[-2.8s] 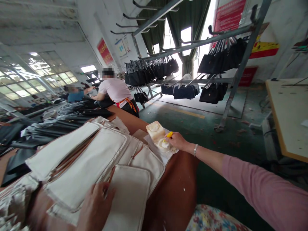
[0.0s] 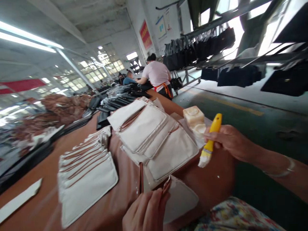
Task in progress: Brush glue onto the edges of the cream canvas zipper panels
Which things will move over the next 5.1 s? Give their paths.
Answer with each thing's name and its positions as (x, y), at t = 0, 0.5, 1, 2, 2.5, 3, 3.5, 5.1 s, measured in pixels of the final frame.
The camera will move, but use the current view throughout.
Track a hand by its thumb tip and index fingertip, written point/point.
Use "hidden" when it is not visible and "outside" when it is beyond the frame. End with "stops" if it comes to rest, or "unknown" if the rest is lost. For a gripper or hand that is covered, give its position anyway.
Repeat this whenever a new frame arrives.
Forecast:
yellow-handled glue brush: (210, 141) (204, 139) (199, 137) (235, 144) (223, 128) (207, 130) (210, 129) (209, 118)
cream canvas zipper panel: (174, 202) (81, 201) (108, 166) hidden hidden hidden hidden hidden
cream canvas zipper panel: (143, 128) (143, 128) (143, 128) (149, 139) (153, 145) (176, 162) (177, 167) (176, 166)
left hand: (161, 203)/(163, 193) (90, 174)/(88, 176) (121, 133)/(121, 129) (154, 120)/(153, 118) (164, 128)/(164, 126) (187, 147)/(190, 144) (191, 157)/(188, 160) (165, 151)/(165, 151)

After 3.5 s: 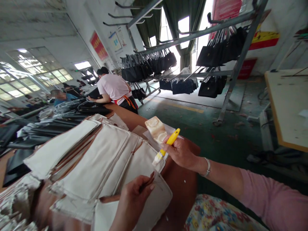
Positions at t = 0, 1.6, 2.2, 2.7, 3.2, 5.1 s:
yellow-handled glue brush: (167, 146) (168, 130) (175, 139) (166, 149) (167, 158) (172, 156)
cream canvas zipper panel: (142, 205) (146, 197) (154, 201) (159, 207) (162, 208) outside
left hand: (155, 185)/(154, 188) (128, 184)/(130, 183) (149, 171)/(150, 173) (157, 183)/(158, 182) (162, 188)/(162, 189) outside/(15, 226)
right hand: (163, 146)/(165, 149) (166, 134)/(165, 135) (170, 143)/(169, 144) (162, 149)/(165, 152) (165, 152)/(167, 155) (167, 152)/(171, 153)

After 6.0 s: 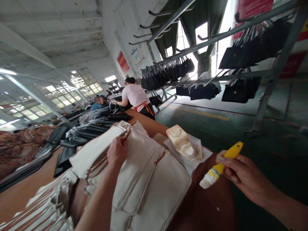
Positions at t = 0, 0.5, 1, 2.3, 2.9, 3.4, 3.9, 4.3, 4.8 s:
yellow-handled glue brush: (221, 166) (228, 153) (208, 162) (243, 161) (196, 140) (204, 156) (207, 170) stops
cream canvas zipper panel: (131, 164) (184, 225) outside outside (166, 226) outside outside outside outside
left hand: (127, 140)/(124, 139) (179, 196)/(180, 183) (204, 224)/(202, 199) outside (142, 201)/(139, 203) (151, 215)/(150, 219) (180, 211)/(176, 203) (197, 226)/(196, 226) (211, 227)/(210, 226)
right hand: (218, 157)/(216, 160) (226, 144)/(228, 149) (205, 156)/(209, 163) (236, 159)/(235, 165) (193, 144)/(192, 145) (201, 158)/(198, 158) (204, 166)/(203, 167) (199, 168)/(201, 171) (201, 166)/(204, 169)

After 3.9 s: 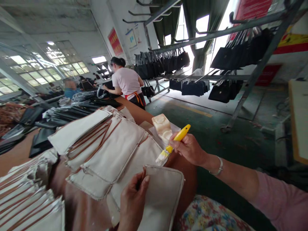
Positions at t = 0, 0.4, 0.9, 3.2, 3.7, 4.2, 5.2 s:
yellow-handled glue brush: (173, 145) (170, 142) (171, 144) hidden (175, 148) (188, 143) (173, 138)
cream canvas zipper panel: (156, 200) (168, 203) (176, 198) outside hidden hidden hidden
cream canvas zipper panel: (115, 149) (115, 149) (115, 149) (115, 149) (115, 149) (122, 155) (163, 189)
left hand: (149, 176)/(148, 173) (159, 184)/(159, 185) (168, 183)/(168, 184) unknown

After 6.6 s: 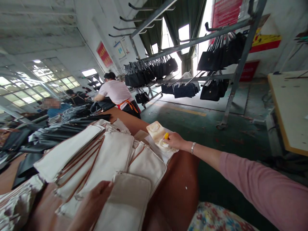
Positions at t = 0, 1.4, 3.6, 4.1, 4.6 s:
yellow-handled glue brush: (166, 137) (152, 176) hidden hidden hidden
cream canvas zipper panel: (125, 204) outside hidden outside outside
left hand: (115, 181)/(114, 190) (142, 205)/(141, 209) outside outside (66, 191)/(64, 185)
right hand: (163, 140)/(166, 142) (148, 171)/(150, 176) unknown

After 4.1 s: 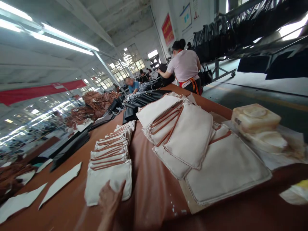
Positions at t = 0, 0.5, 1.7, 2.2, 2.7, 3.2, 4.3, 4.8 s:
yellow-handled glue brush: hidden hidden outside hidden hidden hidden hidden (307, 121)
cream canvas zipper panel: (190, 133) (190, 133) (210, 140) (271, 178) outside outside hidden (237, 188)
left hand: (122, 179)/(111, 180) (164, 133)/(160, 128) (217, 119)/(210, 122) (294, 147)/(266, 138) outside outside unknown

